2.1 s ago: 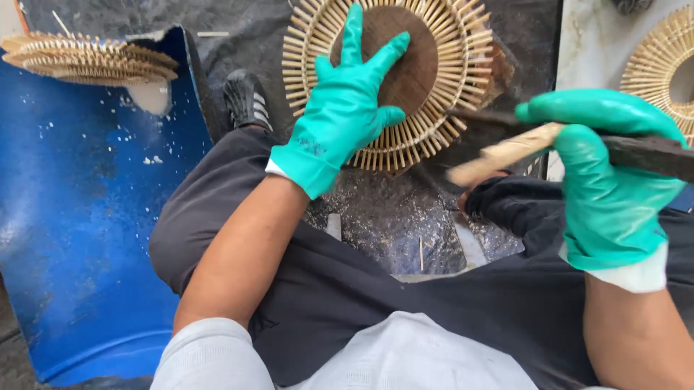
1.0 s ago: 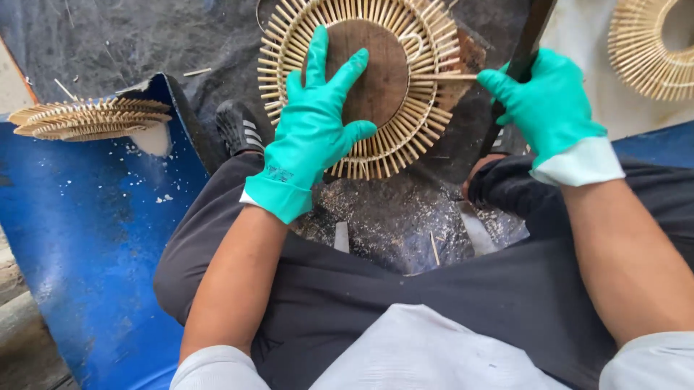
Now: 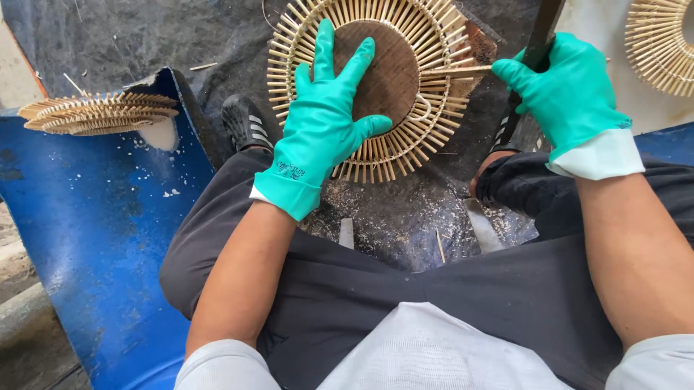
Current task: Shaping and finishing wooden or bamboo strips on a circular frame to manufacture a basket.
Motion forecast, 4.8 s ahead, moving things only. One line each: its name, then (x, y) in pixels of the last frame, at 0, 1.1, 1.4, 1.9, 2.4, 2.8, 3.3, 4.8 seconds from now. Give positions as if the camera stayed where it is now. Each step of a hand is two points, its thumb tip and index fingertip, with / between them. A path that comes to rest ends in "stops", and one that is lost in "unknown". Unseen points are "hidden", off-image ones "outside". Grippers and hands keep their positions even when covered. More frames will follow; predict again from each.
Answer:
round bamboo spoke frame with a solid brown disc centre: (371, 78) (367, 84) (368, 86) (371, 87) (368, 89) (371, 87) (366, 90) (366, 92)
long dark metal blade tool: (532, 60) (484, 243) (488, 237) (554, 59) (543, 56) (607, 158) (543, 61) (548, 154)
short flat wooden stick: (464, 70) (437, 202) (444, 191) (482, 77) (474, 62) (577, 88) (476, 85) (436, 173)
left hand: (384, 130)/(370, 46) (386, 131)/(366, 50) (385, 133)/(368, 50) (389, 134)/(363, 53) (380, 146)/(372, 62) (386, 134)/(372, 58) (385, 134)/(367, 57) (378, 139)/(373, 62)
right hand: (498, 67)/(517, 68) (468, 195)/(448, 177) (469, 195)/(452, 178) (522, 70)/(568, 9) (507, 70)/(532, 32) (598, 105)/(587, 89) (517, 75)/(541, 76) (480, 146)/(477, 120)

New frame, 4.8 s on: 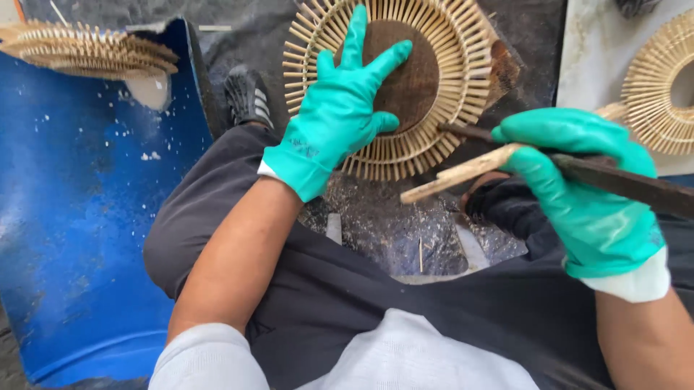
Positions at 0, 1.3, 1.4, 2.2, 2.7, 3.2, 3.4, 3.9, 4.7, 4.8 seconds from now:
round bamboo spoke frame with a solid brown disc centre: (388, 76) (390, 91) (396, 94) (391, 85) (384, 71) (412, 93) (403, 84) (406, 85) (397, 86) (394, 88)
long dark metal blade tool: (591, 173) hidden hidden outside hidden (685, 35) outside (627, 24) (429, 106) (429, 106)
short flat wooden stick: (466, 172) (573, 105) (633, 35) (505, 32) (537, 30) outside outside (512, 65) (495, 110) (499, 115)
left hand: (391, 128)/(406, 45) (370, 128)/(385, 60) (351, 97)/(343, 39) (391, 125)/(362, 39) (376, 114)/(360, 25) (297, 71)/(267, 36) (318, 80)/(299, 69) (312, 60)/(314, 64) (379, 84)/(326, 21) (383, 105)/(325, 29)
right hand: (521, 153)/(523, 125) (598, 106)/(592, 94) (673, 58)/(647, 59) (564, 11)/outside (571, 33)/(567, 28) outside/(671, 14) (631, 10)/(612, 33) (503, 82)/(496, 98) (491, 100)/(486, 90) (504, 74)/(508, 77)

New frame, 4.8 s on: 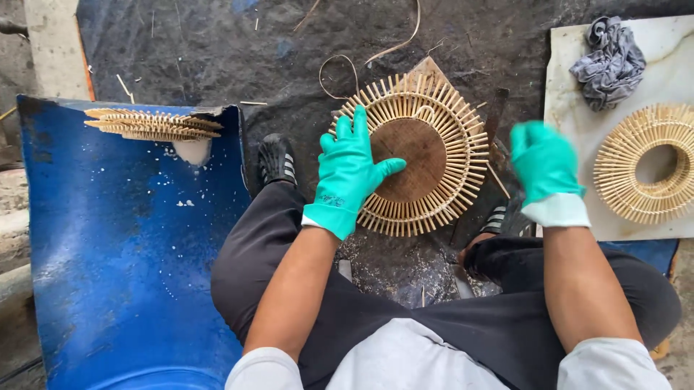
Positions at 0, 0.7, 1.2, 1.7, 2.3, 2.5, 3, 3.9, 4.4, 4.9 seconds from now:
round bamboo spoke frame with a solid brown disc centre: (410, 155) (412, 157) (412, 155) (422, 142) (435, 149) (422, 146) (435, 167) (529, 140) (421, 146) (424, 148)
long dark metal blade tool: (491, 130) (491, 130) (491, 130) (491, 130) (491, 130) (491, 130) hidden hidden (484, 137) (491, 148)
left hand: (401, 168)/(355, 106) (405, 175)/(365, 99) (407, 173)/(358, 100) (400, 150)/(343, 101) (385, 145)/(340, 127) (395, 167)/(332, 128) (366, 154)/(374, 155) (549, 167)/(547, 126) (408, 154)/(406, 131) (426, 185)/(425, 119)
right hand: (502, 147)/(505, 149) (436, 104)/(465, 107) (465, 128)/(489, 140) (466, 172)/(491, 183) (473, 181)/(499, 193) (467, 178)/(492, 185) (473, 165)/(491, 162) (521, 125)/(504, 126) (458, 152)/(474, 160) (467, 165)/(473, 165)

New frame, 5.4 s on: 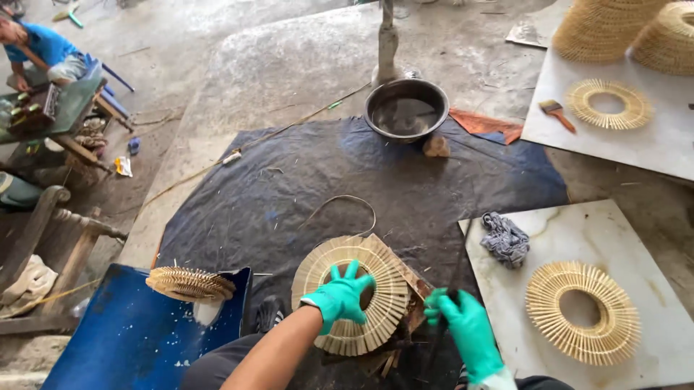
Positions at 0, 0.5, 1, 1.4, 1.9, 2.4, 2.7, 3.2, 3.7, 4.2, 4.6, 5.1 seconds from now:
round bamboo spoke frame with a solid brown disc centre: (350, 295) (352, 273) (358, 270) (361, 267) stops
long dark metal blade tool: (447, 303) (414, 341) (409, 353) (403, 348) (402, 349) (402, 354) (404, 360) (402, 357) (399, 361) stops
left hand: (353, 323)/(373, 277) (364, 297)/(368, 252) (379, 297)/(373, 247) (379, 298)/(378, 245) (379, 296)/(386, 252) (383, 297)/(381, 248) (385, 297)/(386, 253) (383, 296)/(387, 255) (380, 302)/(383, 250) (385, 294)/(387, 256) stops
right hand: (437, 301)/(431, 308) (467, 326)/(453, 316) (436, 328)/(423, 336) (437, 325)/(424, 332) (444, 326)/(429, 330) (444, 327)/(431, 332) (438, 329)/(422, 336) (441, 327)/(426, 334) stops

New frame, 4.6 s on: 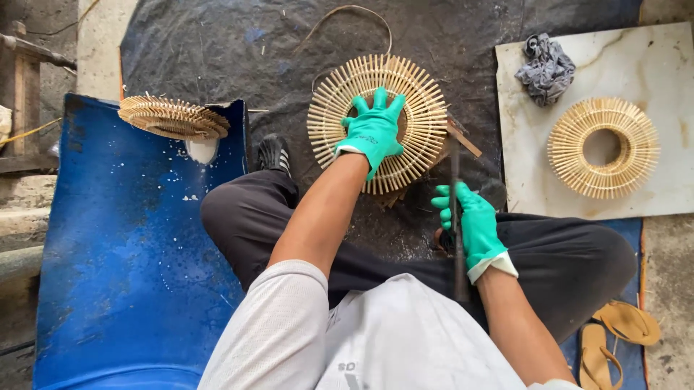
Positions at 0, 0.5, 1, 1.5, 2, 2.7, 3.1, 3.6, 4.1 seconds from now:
left hand: (399, 153)/(402, 96) (401, 150)/(405, 102) (401, 154)/(407, 102) (401, 157)/(405, 99) (403, 155)/(405, 97) (404, 148)/(405, 97) (402, 151)/(410, 101) (406, 150)/(412, 107) (404, 149)/(404, 96)

